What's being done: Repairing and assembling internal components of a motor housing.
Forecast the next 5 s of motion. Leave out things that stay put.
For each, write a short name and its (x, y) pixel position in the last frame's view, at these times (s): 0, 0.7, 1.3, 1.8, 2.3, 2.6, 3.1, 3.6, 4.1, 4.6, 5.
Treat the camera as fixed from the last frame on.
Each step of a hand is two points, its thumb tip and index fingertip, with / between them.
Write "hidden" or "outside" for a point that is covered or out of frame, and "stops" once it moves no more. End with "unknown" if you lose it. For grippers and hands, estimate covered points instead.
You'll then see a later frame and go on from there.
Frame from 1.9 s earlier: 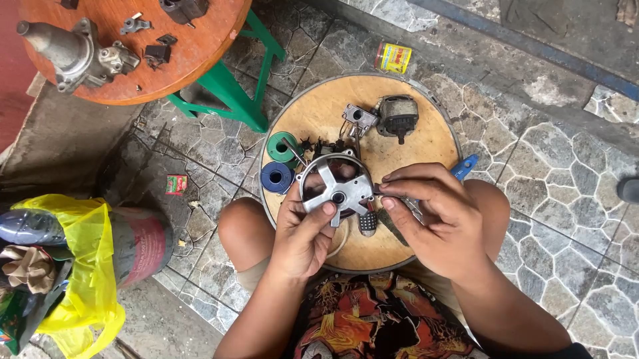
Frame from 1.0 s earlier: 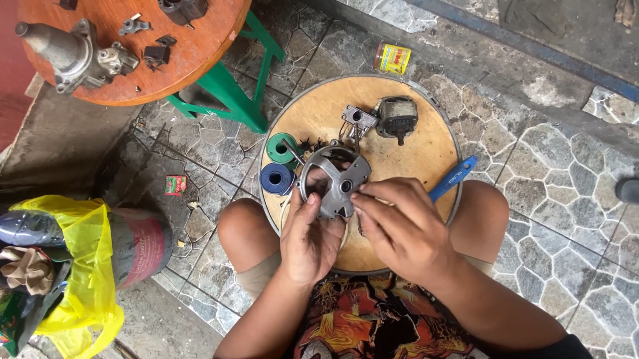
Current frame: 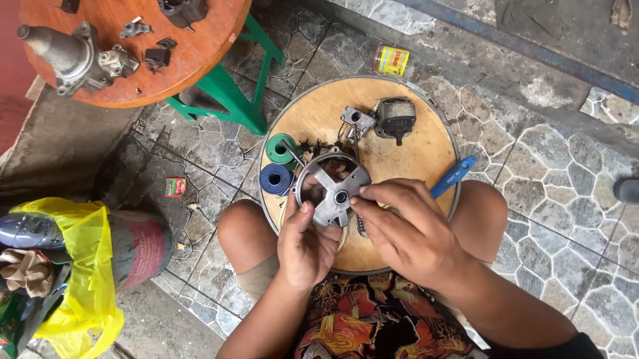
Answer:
silver metal motor end cover: (334, 189) (339, 196) (333, 192) (338, 192) (338, 195) (339, 196) (332, 218) (329, 222) (346, 165) (342, 146) (351, 151)
small piece of dark sandpaper: hidden hidden hidden (388, 187) (391, 195) (387, 205) (379, 247) (401, 268) (417, 199) (392, 163) (389, 165)
left hand: (307, 209)/(317, 182) (326, 214)/(333, 187) (308, 210)/(319, 182) (310, 201)/(329, 180) (345, 221)/(335, 190) (348, 228)/(334, 190) (312, 252)/(324, 195) (311, 248)/(314, 197) (324, 182)/(314, 140) (319, 148)/(321, 129) (328, 145)/(330, 135)
right hand: (368, 211)/(353, 208) (367, 209)/(353, 208) (383, 197)/(374, 191) (400, 196)/(397, 180) (387, 209)/(394, 181) (385, 218)/(391, 188) (377, 256)/(379, 229) (399, 269)/(398, 261) (411, 209)/(416, 181) (389, 175)/(395, 155) (383, 176)/(386, 159)

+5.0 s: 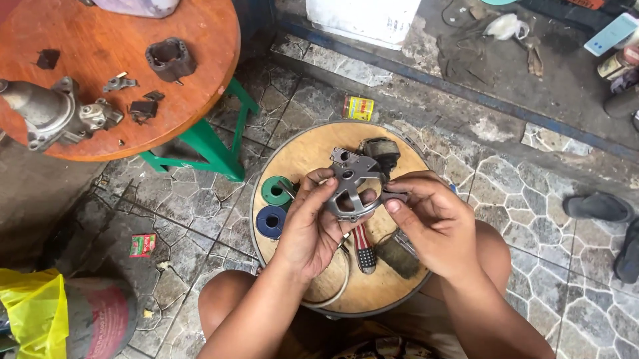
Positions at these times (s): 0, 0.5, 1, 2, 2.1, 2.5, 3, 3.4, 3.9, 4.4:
silver metal motor end cover: (353, 186) (371, 198) (362, 195) (352, 218) (349, 215) (349, 216) (344, 216) (347, 223) (342, 221) (352, 245)
small piece of dark sandpaper: (394, 196) (404, 191) (411, 176) (420, 193) (409, 206) (379, 214) (370, 210) (374, 213) (370, 223) (382, 237)
left hand: (331, 183)/(330, 174) (364, 216)/(353, 176) (371, 216)/(354, 176) (378, 235)/(346, 223) (368, 231)/(337, 220) (367, 229)/(342, 221) (366, 222)/(342, 227) (372, 230)/(347, 226) (362, 226)/(333, 227) (377, 254)/(354, 247)
right hand: (389, 207)/(391, 191) (400, 196)/(403, 179) (412, 183)/(412, 162) (417, 199)/(415, 184) (408, 217)/(406, 198) (387, 226)/(384, 212) (383, 225)/(375, 218) (383, 229)/(381, 212) (380, 243)/(376, 229) (392, 248)/(387, 235)

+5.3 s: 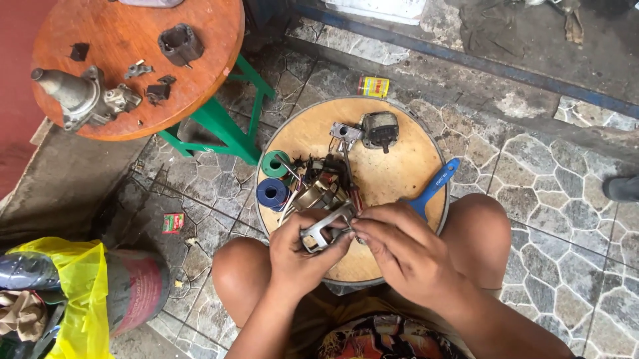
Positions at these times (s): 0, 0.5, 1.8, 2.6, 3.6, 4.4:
silver metal motor end cover: (327, 230) (326, 229) (330, 240) (319, 238) (325, 245) (330, 232)
small piece of dark sandpaper: (351, 225) (348, 225) (346, 231) (375, 213) (347, 221) (359, 219)
left hand: (351, 235)/(330, 230) (348, 236)/(328, 229) (357, 245)/(336, 236) (343, 249)/(307, 252) (349, 249)/(309, 256) (354, 242)/(323, 237)
right hand: (366, 237)/(359, 221) (364, 239)/(357, 224) (360, 236)/(355, 222) (383, 225)/(382, 207) (366, 229)/(355, 219) (373, 228)/(367, 216)

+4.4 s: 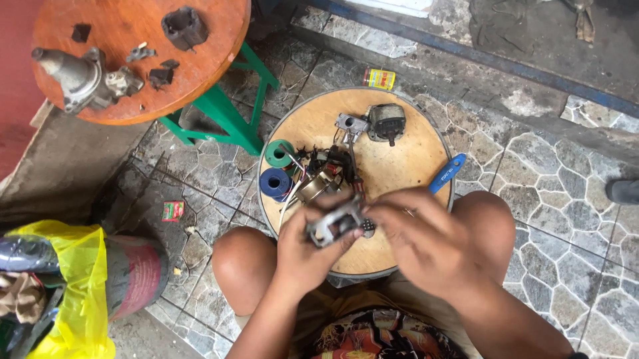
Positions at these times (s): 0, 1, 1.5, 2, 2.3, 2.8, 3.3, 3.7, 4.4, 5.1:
small piece of dark sandpaper: (366, 211) (342, 217) (346, 218) (349, 222) (350, 225) (358, 232) (355, 234) stops
left hand: (359, 235)/(328, 228) (354, 237)/(343, 212) (357, 238)/(345, 216) (347, 230)/(329, 216) (352, 236)/(336, 222) (354, 234)/(338, 231) (354, 236)/(331, 238) (358, 240)/(334, 241) (358, 240)/(336, 241) (361, 244)/(341, 244)
right hand: (380, 220)/(375, 208) (355, 242)/(342, 223) (357, 244)/(348, 225) (371, 245)/(363, 229) (361, 251)/(356, 226) (359, 246)/(366, 221) (358, 243)/(364, 231) (352, 245)/(359, 233) (350, 242)/(355, 231) (353, 239)/(358, 227)

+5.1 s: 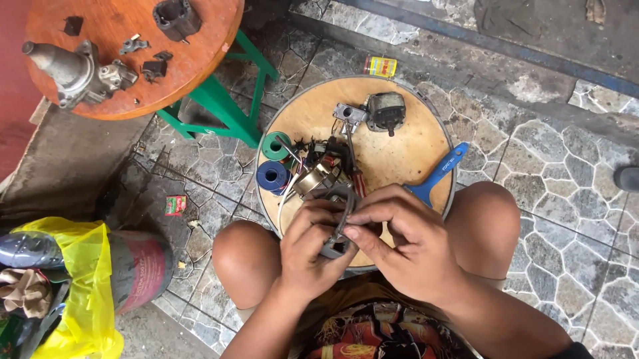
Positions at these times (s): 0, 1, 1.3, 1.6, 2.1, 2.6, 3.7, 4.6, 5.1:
silver metal motor end cover: (338, 221) (338, 221) (338, 221) (337, 219) (338, 220) (339, 220) (325, 207) (338, 218) (342, 225)
small piece of dark sandpaper: (345, 225) (345, 226) (345, 226) (348, 229) (351, 228) (350, 223) (378, 212) (336, 207) (338, 213)
left hand: (358, 236)/(337, 237) (359, 234)/(340, 237) (358, 235)/(339, 238) (354, 234)/(332, 238) (360, 234)/(338, 236) (361, 232)/(340, 236) (310, 205)/(319, 203) (320, 197)/(331, 210) (327, 211)/(341, 213)
right hand: (348, 232)/(353, 220) (349, 233)/(352, 221) (348, 234)/(353, 222) (350, 239)/(355, 225) (353, 236)/(358, 222) (355, 233)/(359, 217) (383, 217)/(381, 202) (351, 216)/(347, 208) (348, 228)/(357, 214)

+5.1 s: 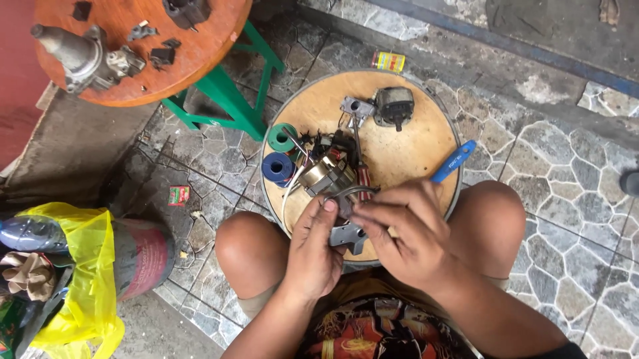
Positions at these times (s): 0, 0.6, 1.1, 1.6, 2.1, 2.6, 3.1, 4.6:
silver metal motor end cover: (347, 219) (332, 233) (332, 241) (336, 187) (333, 152) (333, 153) (326, 159) (331, 152)
small piece of dark sandpaper: (344, 206) (426, 208) (429, 216) (413, 184) (380, 164) (368, 150) (375, 143) (349, 149)
left hand: (332, 205)/(346, 208) (308, 227)/(321, 202) (335, 255)/(326, 215) (348, 202)/(332, 173) (352, 165)/(335, 149) (350, 164)/(346, 152) (327, 156)/(302, 139) (330, 152)/(337, 160)
right hand: (353, 222)/(364, 207) (446, 205)/(443, 196) (418, 248)/(441, 214) (431, 190)/(434, 177) (369, 179)/(370, 160) (356, 166)/(352, 138) (387, 147)/(386, 138) (367, 164)/(367, 146)

